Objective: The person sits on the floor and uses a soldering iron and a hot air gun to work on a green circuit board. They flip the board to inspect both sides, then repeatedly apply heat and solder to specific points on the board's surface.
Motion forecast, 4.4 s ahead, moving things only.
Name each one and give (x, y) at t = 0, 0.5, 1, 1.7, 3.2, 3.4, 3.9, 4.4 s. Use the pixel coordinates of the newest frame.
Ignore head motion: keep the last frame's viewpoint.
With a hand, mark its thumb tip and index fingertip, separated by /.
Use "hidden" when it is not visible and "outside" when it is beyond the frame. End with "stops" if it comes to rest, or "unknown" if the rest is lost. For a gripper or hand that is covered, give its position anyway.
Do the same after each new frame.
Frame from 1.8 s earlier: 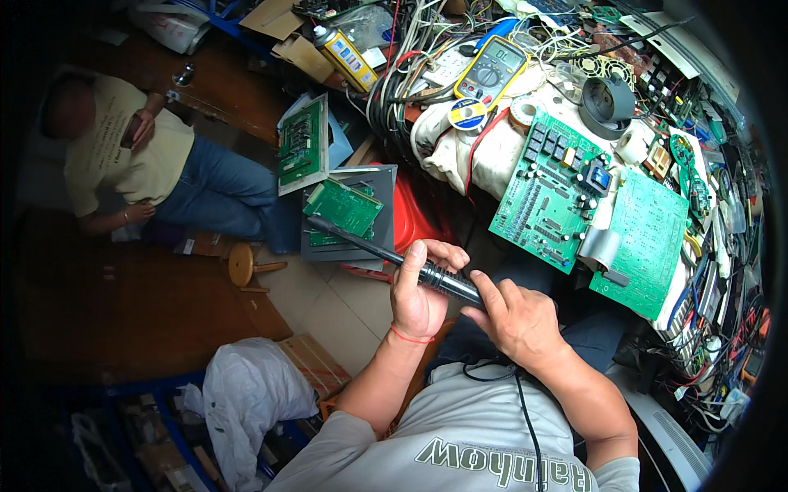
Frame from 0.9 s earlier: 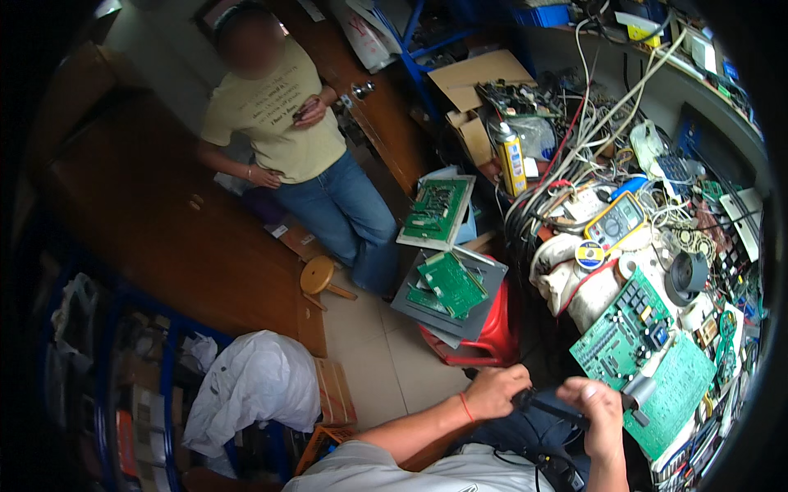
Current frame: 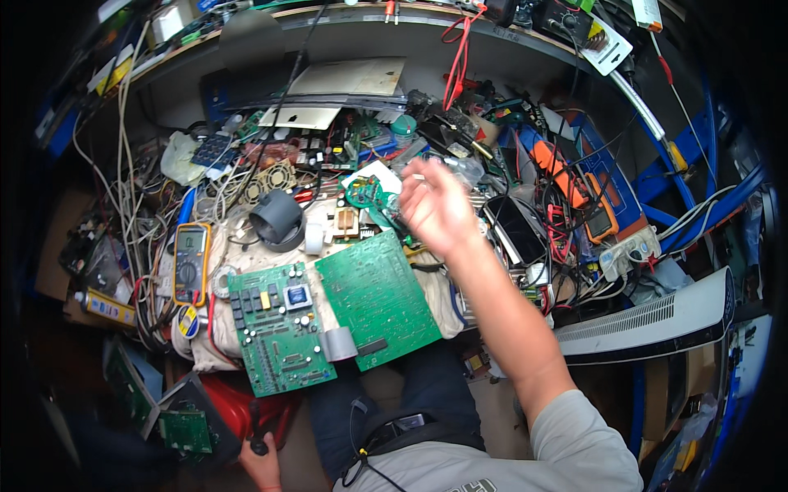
black desoldering pump: (257, 440) (261, 442) (254, 447) (199, 336) (216, 283) (218, 286) (220, 284) (228, 310)
soldering iron: hidden hidden (531, 144) (395, 313) (386, 314) (387, 314) (388, 315) (433, 298)
left hand: (268, 433)/(260, 443) (271, 424)/(263, 434) (266, 433)/(245, 426) (207, 327)/(215, 311) (202, 303)/(220, 249) (207, 303)/(223, 252) (209, 302)/(226, 252) (208, 322)/(241, 288)
right hand: (432, 165)/(412, 166) (485, 131)/(476, 130) (514, 128)/(507, 131) (398, 337)/(393, 313) (389, 329)/(389, 307) (390, 331)/(391, 309) (392, 332)/(393, 310) (419, 320)/(417, 302)

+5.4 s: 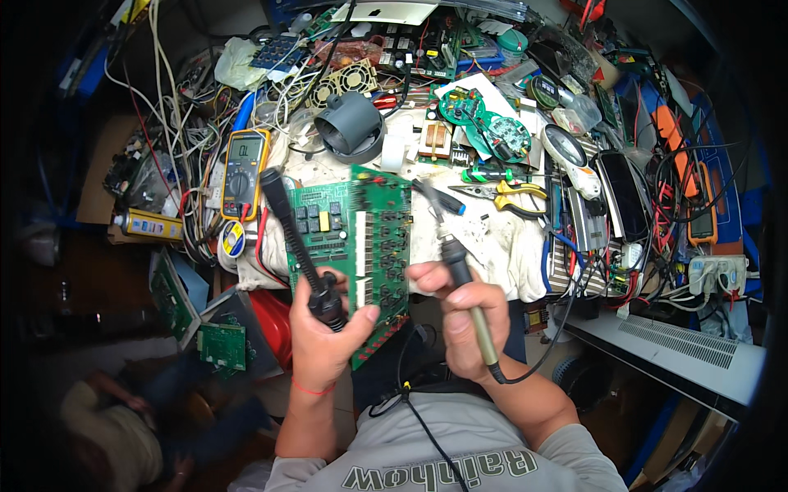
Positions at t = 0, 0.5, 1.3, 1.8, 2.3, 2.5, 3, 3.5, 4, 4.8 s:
black desoldering pump: (320, 293) (288, 293) (360, 323) (445, 309) (338, 284) (286, 269) (274, 180) (273, 173) (277, 169) (286, 177)
soldering iron: (459, 271) (490, 254) (504, 260) (546, 261) (550, 252) (539, 255) (473, 260) (464, 262) stops
green circuit board with digit display and buttons: (380, 262) (372, 258) (402, 251) (466, 248) (470, 241) stops
left hand: (375, 308)/(341, 276) (338, 299)/(307, 275) (406, 318)/(374, 291) (475, 315)/(458, 285) (377, 281)/(354, 260) (287, 272)/(304, 231) (309, 161)/(310, 147) (260, 181)/(281, 155) (245, 183)/(278, 141) (286, 190)/(296, 150)
right hand: (449, 318)/(449, 293) (472, 286)/(474, 268) (480, 288)/(488, 269) (513, 293)/(530, 273) (527, 272)/(533, 258) (516, 280)/(531, 249) (471, 281)/(476, 250) (465, 280)/(466, 252) (463, 287)/(470, 262) (458, 281)/(467, 257)

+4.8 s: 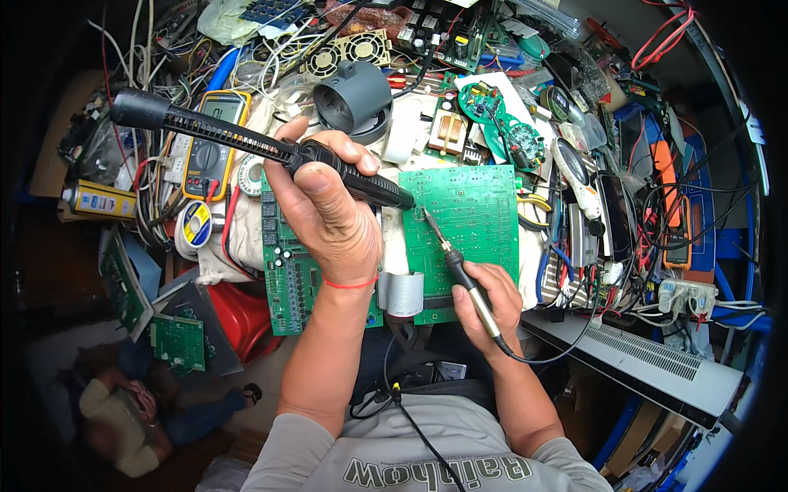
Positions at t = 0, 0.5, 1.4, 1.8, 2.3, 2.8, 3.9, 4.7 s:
black desoldering pump: (291, 155) (290, 164) (291, 169) (289, 168) (289, 169) (289, 169) (311, 159) (167, 301)
soldering iron: (459, 268) (458, 268) (457, 267) (457, 268) (456, 267) (457, 267) (456, 265) (513, 289)
left hand: (297, 175)/(301, 120) (303, 180)/(307, 133) (283, 193)/(307, 137) (282, 191)/(305, 137) unknown

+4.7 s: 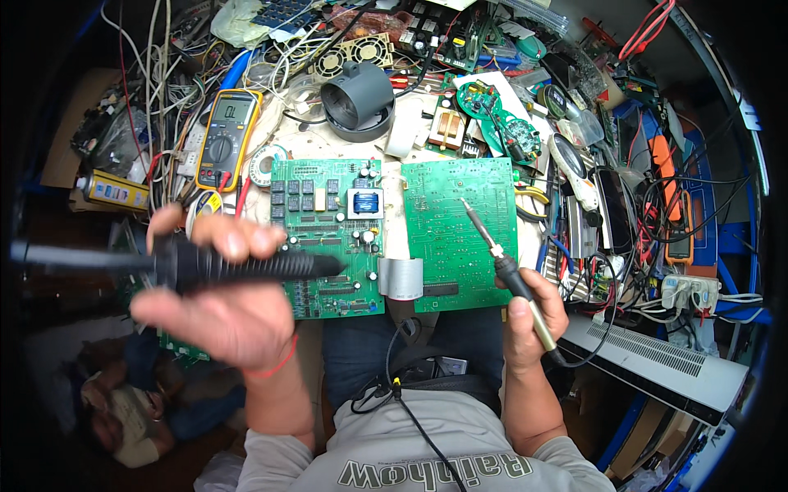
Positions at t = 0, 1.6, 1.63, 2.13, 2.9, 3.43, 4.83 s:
black desoldering pump: (179, 264) (195, 350) (185, 350) (240, 247) (279, 194) (282, 197) (292, 191)
soldering iron: (511, 276) (504, 263) (503, 263) (520, 267) (453, 253) stops
left hand: (142, 327)/(183, 214) (234, 320)/(214, 321) (214, 319)/(195, 316) (196, 220)/(219, 217) (311, 179)/(295, 160) (323, 188)/(297, 159) (327, 190)/(308, 154)
right hand: (508, 300)/(521, 268) (487, 287)/(500, 264) (487, 288)/(501, 267) (506, 290)/(522, 264) (453, 272)/(460, 246) stops

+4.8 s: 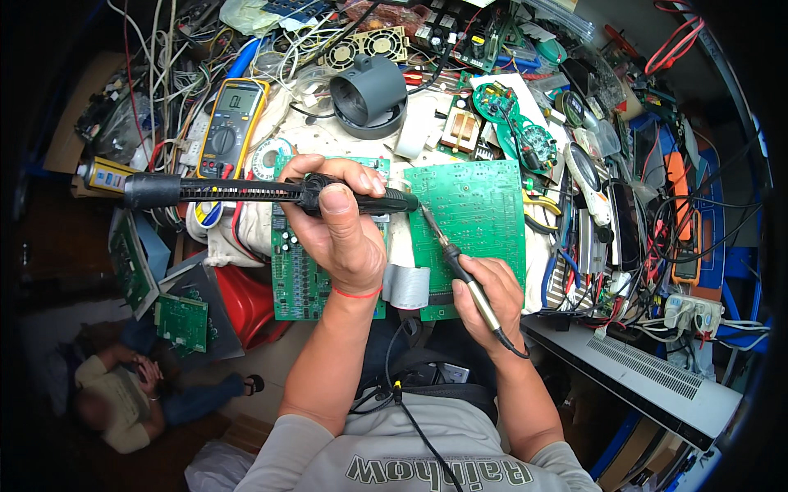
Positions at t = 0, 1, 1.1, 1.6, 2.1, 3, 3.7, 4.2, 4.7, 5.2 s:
black desoldering pump: (293, 193) (303, 189) (304, 188) (186, 275) (356, 376) (258, 347) (276, 208) (289, 194) (289, 192) (294, 190)
soldering iron: (456, 261) (454, 261) (454, 262) (508, 286) (425, 358) (478, 273) (459, 262) stops
left hand: (330, 195)/(312, 152) (344, 196)/(327, 154) (326, 194)/(337, 155) (136, 308)/(167, 228) (357, 358)/(344, 361) (304, 357)/(270, 329) (297, 204)/(290, 169) (326, 187)/(307, 158) stops
right hand: (457, 282)/(464, 257) (455, 282)/(462, 258) (456, 281)/(463, 257) (507, 310)/(518, 277) (453, 378)/(425, 333) (479, 294)/(482, 266) (457, 279)/(466, 255) stops

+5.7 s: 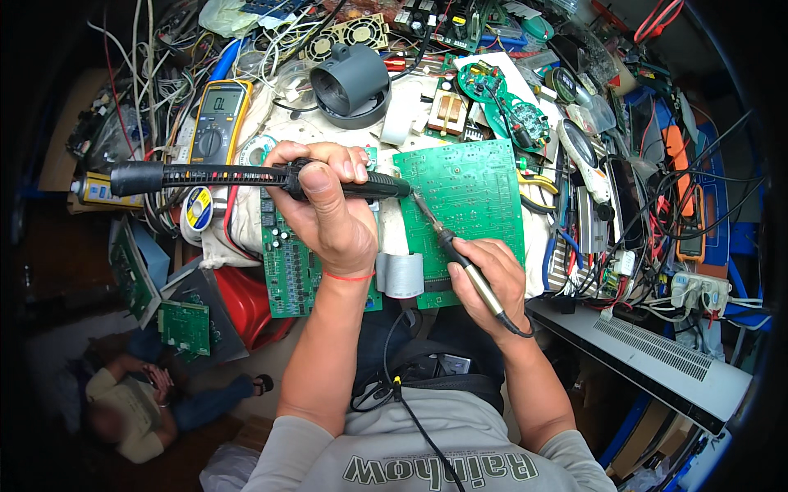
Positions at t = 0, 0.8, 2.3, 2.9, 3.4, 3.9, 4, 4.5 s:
black desoldering pump: (281, 178) (287, 386) (222, 240) (262, 199) (265, 196) stops
soldering iron: (452, 246) (475, 309) (461, 246) stops
left hand: (311, 174)/(301, 145) (334, 373)/(280, 352) (215, 250)/(225, 191) (289, 186)/(277, 158) (291, 180)/(281, 158) unknown
right hand: (454, 267)/(459, 241) (497, 331)/(477, 284) (459, 261)/(467, 236) (456, 263)/(462, 238) stops

